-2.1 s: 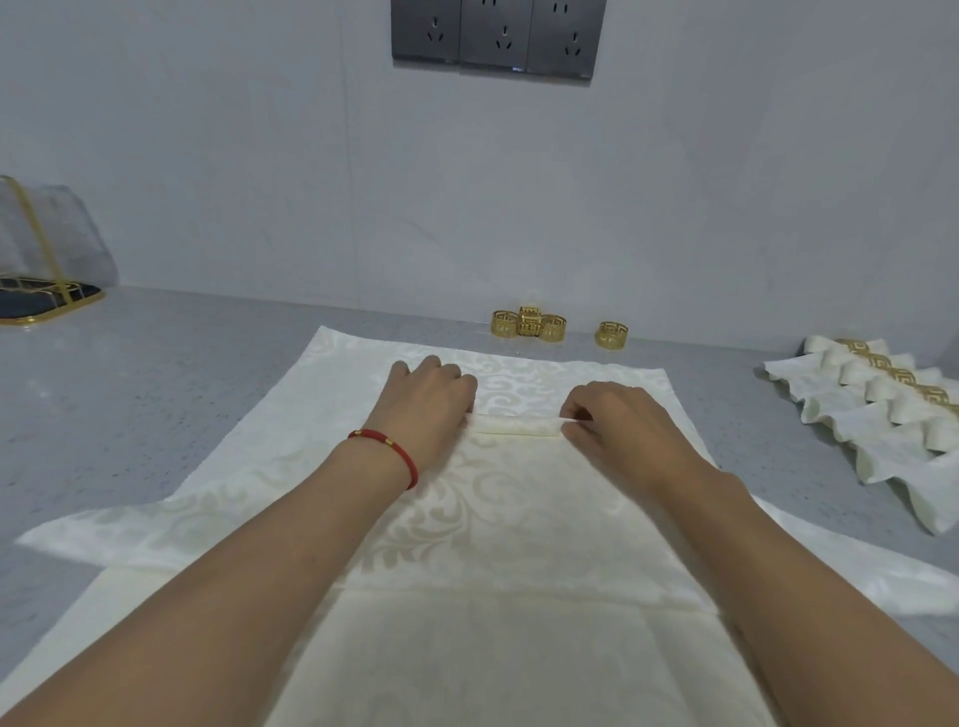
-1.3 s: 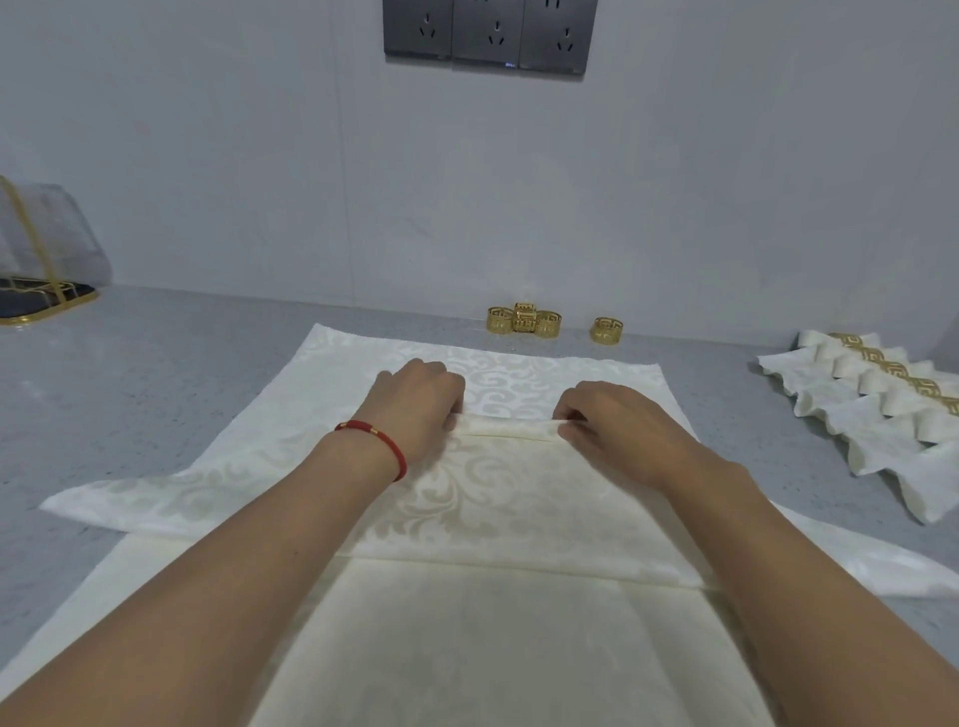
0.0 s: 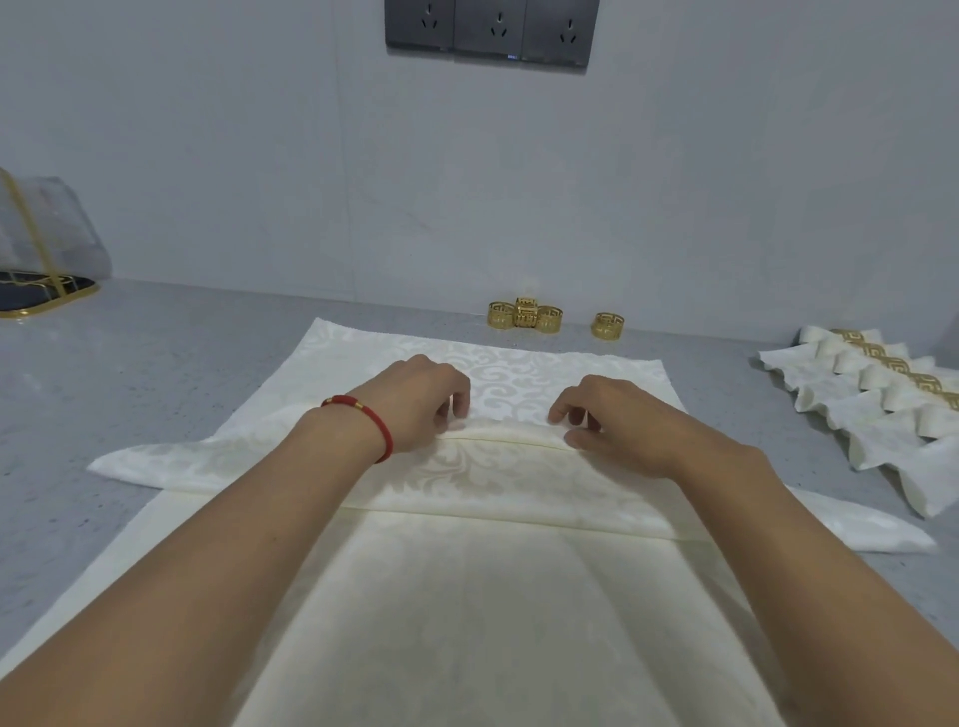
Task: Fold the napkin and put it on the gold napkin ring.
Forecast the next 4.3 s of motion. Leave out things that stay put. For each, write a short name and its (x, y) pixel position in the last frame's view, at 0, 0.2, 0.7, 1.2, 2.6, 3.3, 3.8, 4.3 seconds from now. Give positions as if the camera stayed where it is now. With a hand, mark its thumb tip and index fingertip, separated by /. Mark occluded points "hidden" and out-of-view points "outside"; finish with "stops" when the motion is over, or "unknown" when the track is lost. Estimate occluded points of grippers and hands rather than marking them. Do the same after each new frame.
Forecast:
cream patterned cloth napkin: (512, 472) (510, 471) (510, 475) (510, 462) (511, 487) (461, 484) (484, 483) (459, 479)
left hand: (431, 411)/(455, 414) (445, 414)/(448, 412) (425, 426)/(448, 439) (420, 439)/(432, 434) (441, 465)/(451, 468) (449, 465)/(438, 465) (452, 457)/(452, 450) (440, 473)/(450, 474)
right hand: (570, 428)/(556, 423) (573, 432)/(568, 433) (588, 446)/(566, 443) (605, 455)/(589, 451) (585, 493)/(563, 482) (477, 457)/(489, 407) (462, 471)/(489, 407) (467, 468)/(489, 409)

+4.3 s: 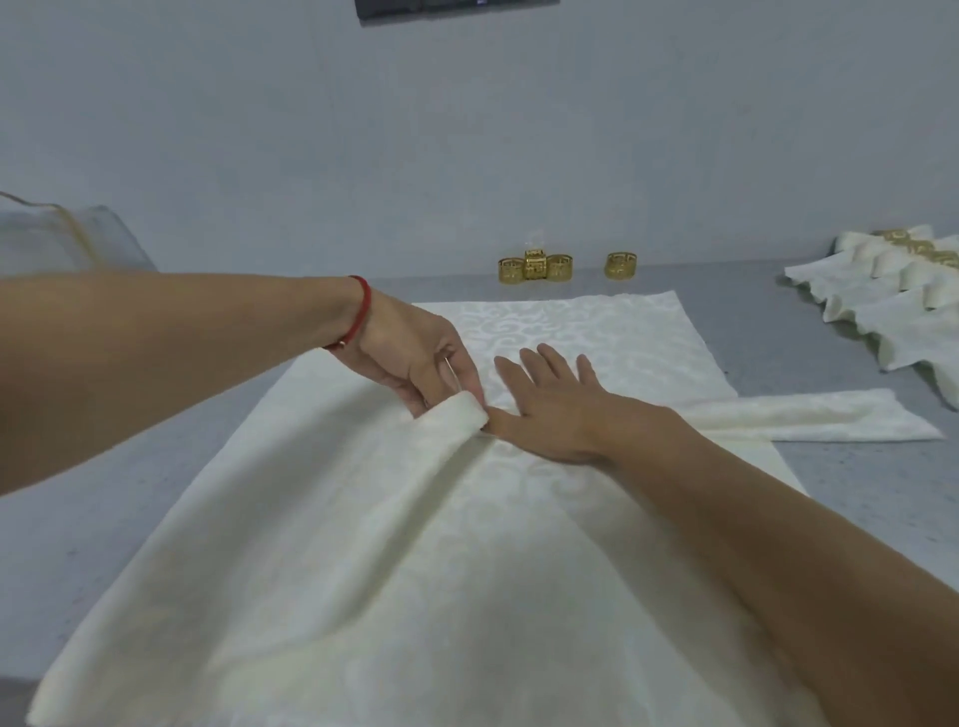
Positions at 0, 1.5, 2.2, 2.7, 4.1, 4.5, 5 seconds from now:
cream patterned cloth napkin: (472, 420) (561, 422) (522, 417) (516, 407) (553, 391) (504, 341) (496, 327)
left hand: (451, 415)/(460, 414) (533, 413)/(471, 421) (501, 401)/(478, 415) (518, 413)/(496, 402) (528, 411)/(512, 388) (466, 352)/(452, 348) (460, 337)/(450, 343)
right hand: (477, 408)/(498, 356) (605, 388)/(572, 407) (546, 402)/(575, 403) (516, 416)/(518, 375) (629, 314)/(612, 324) (629, 305)/(614, 322) (623, 279)/(626, 263)

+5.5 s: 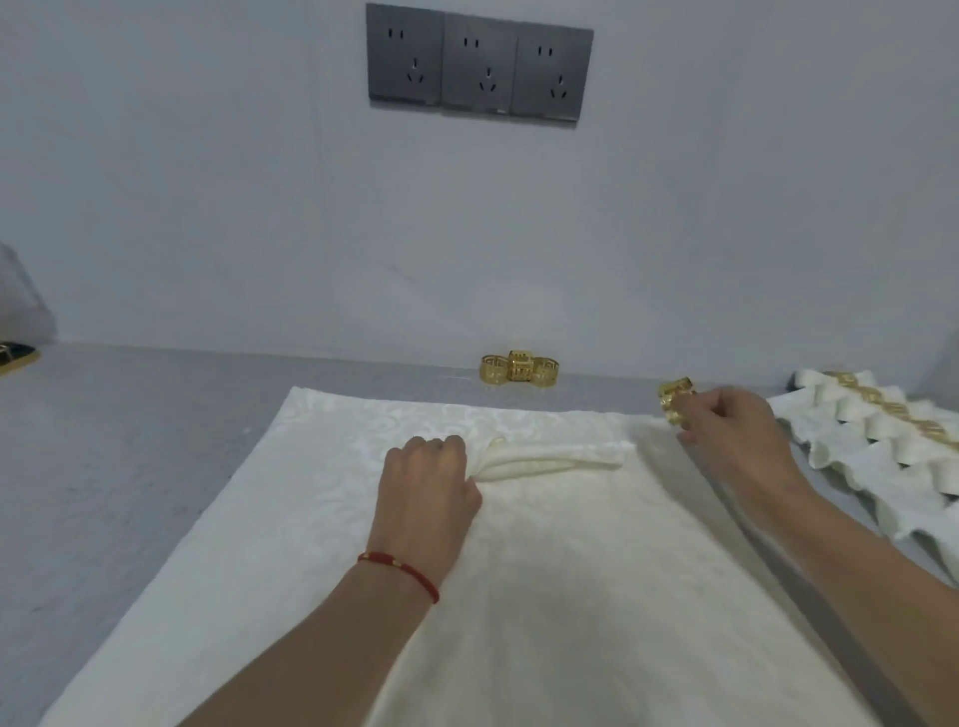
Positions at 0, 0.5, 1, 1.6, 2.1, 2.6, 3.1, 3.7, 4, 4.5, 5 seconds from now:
cream patterned cloth napkin: (502, 459) (530, 451) (554, 460) (556, 468) (553, 471) (572, 477) (577, 472) (604, 496) (590, 509) (621, 488) (600, 496)
gold napkin ring: (676, 399) (716, 477) (685, 484) (631, 503) (667, 498) (612, 487) (622, 484) (649, 506) (644, 514) (604, 491) (641, 494)
left hand: (456, 483)/(450, 482) (465, 496)/(462, 490) (499, 483)/(480, 482) (495, 499)/(492, 500) (501, 500)/(488, 496) (520, 489)/(523, 505) (525, 483)/(534, 485) (570, 492)/(567, 509) (624, 563)/(616, 459) (620, 491)/(612, 475) (619, 482)/(611, 452)
right hand: (681, 399)/(690, 424) (718, 470)/(745, 449) (683, 488)/(678, 459) (634, 533)/(645, 485) (667, 533)/(672, 479) (611, 509)/(627, 461) (649, 491)/(628, 506) (648, 511)/(637, 508) (647, 521)/(642, 530) (687, 489)/(679, 482) (688, 476)/(676, 472)

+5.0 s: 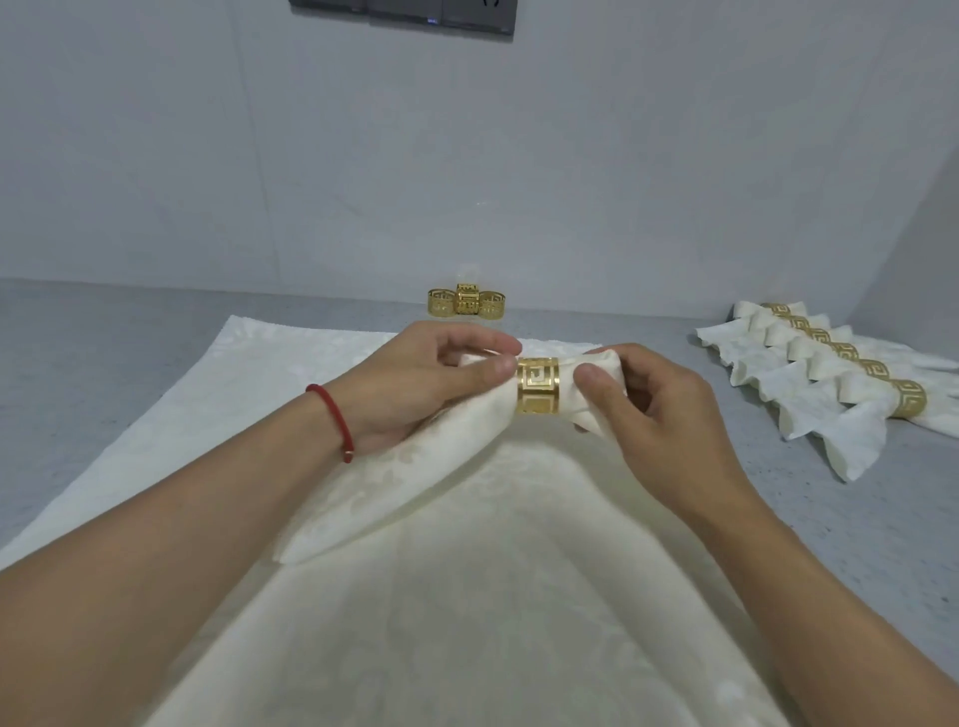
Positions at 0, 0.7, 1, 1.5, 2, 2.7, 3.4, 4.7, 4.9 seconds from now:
cream patterned cloth napkin: (509, 397) (525, 394) (550, 380) (824, 463) (896, 439) (906, 430) stops
gold napkin ring: (536, 385) (546, 387) (590, 377) (942, 470) outside (958, 430) stops
cream patterned cloth napkin: (435, 510) (435, 510) (435, 510) (435, 510) (435, 510) (435, 510) (364, 567) (403, 671) (435, 549)
left hand: (516, 375)/(519, 355) (538, 396)/(537, 381) (588, 378)/(566, 376) (889, 476)/(857, 455) (913, 413)/(908, 402) (761, 426)/(782, 402) outside (212, 621)/(127, 679) (292, 446)/(230, 480)
right hand: (584, 372)/(576, 370) (594, 352)/(586, 378) (643, 340)/(622, 389) outside outside (877, 453)/(871, 428) (522, 608)/(566, 629) (602, 669)/outside (519, 438)/(599, 447)

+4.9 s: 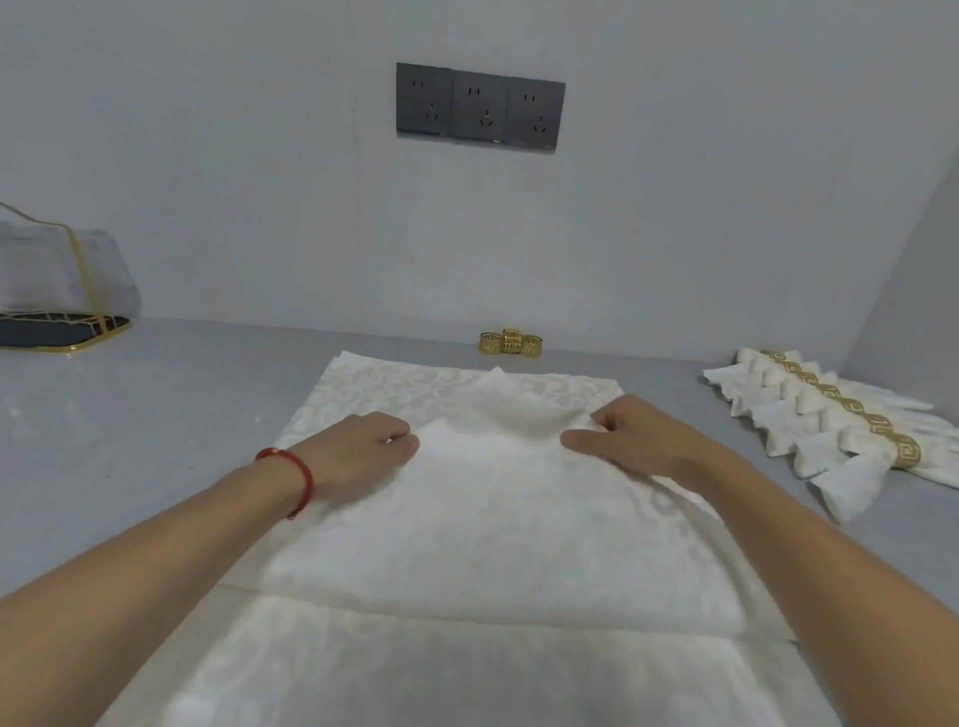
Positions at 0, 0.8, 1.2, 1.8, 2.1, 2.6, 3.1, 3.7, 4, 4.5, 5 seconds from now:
cream patterned cloth napkin: (502, 517) (493, 492) (493, 495) (489, 495) (488, 498) (491, 500) (492, 503) (496, 502) (497, 500) (499, 495) (501, 490)
left hand: (415, 434)/(382, 451) (485, 423)/(492, 404) (493, 405)/(492, 406) (481, 368)/(486, 372) (481, 365)/(480, 376) (478, 376)/(488, 375) (480, 382)/(492, 384) (470, 387)/(485, 393) (474, 391)/(485, 390) (471, 388)/(485, 402) (465, 392)/(476, 392)
right hand: (565, 437)/(621, 443) (509, 432)/(520, 427) (518, 377)/(518, 371) (518, 383)/(505, 384) (521, 389)/(503, 392) (515, 385)/(502, 382) (515, 382)/(506, 386) (527, 400)/(513, 399) (519, 400)/(515, 398) (529, 405)/(518, 408) (533, 408)/(528, 407)

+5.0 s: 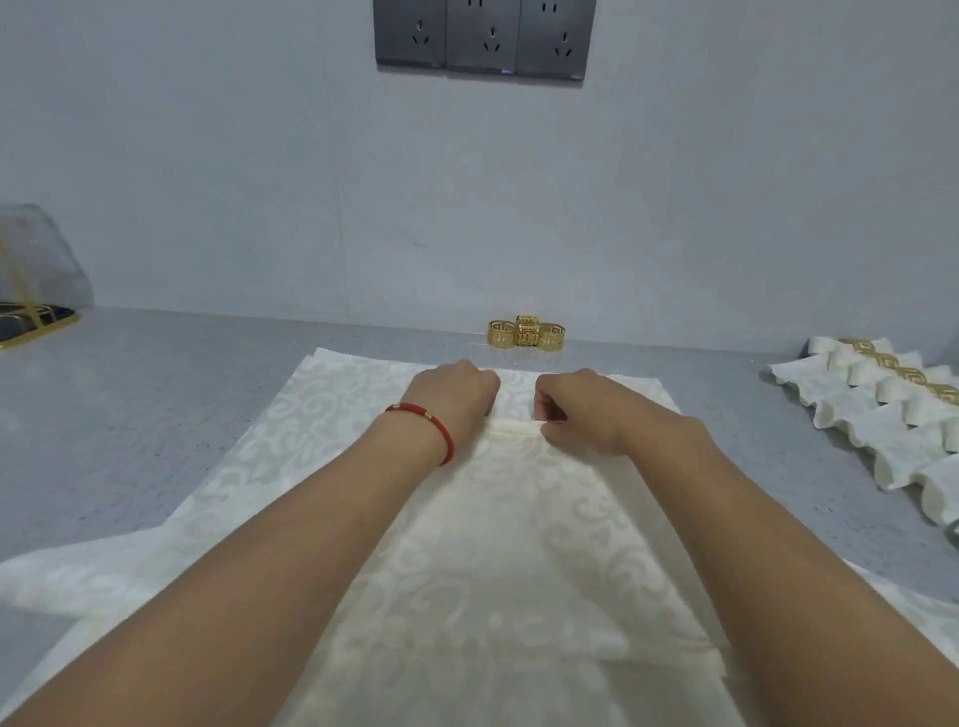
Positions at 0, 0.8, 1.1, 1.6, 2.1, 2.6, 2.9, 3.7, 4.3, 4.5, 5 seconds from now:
cream patterned cloth napkin: (512, 532) (515, 537) (508, 547) (516, 535) (515, 539) (519, 529) (518, 514) (518, 494) (515, 481) stops
left hand: (466, 401)/(481, 400) (441, 434)/(466, 429) (444, 429)/(467, 440) (428, 434)/(454, 440) (442, 441)/(450, 445) (432, 448)/(454, 454) (437, 433)/(449, 440) (421, 453)/(454, 452) (428, 441)/(450, 443) (430, 455)/(447, 460) (430, 468)/(449, 466)
right hand: (555, 422)/(549, 421) (577, 442)/(567, 439) (577, 448)/(563, 460) (589, 449)/(581, 453) (585, 462)/(577, 462) (589, 458)/(581, 457) (591, 456)/(586, 458) (598, 465)/(584, 461) (596, 461)/(584, 454) (597, 470)/(582, 465) (597, 478)/(590, 474)

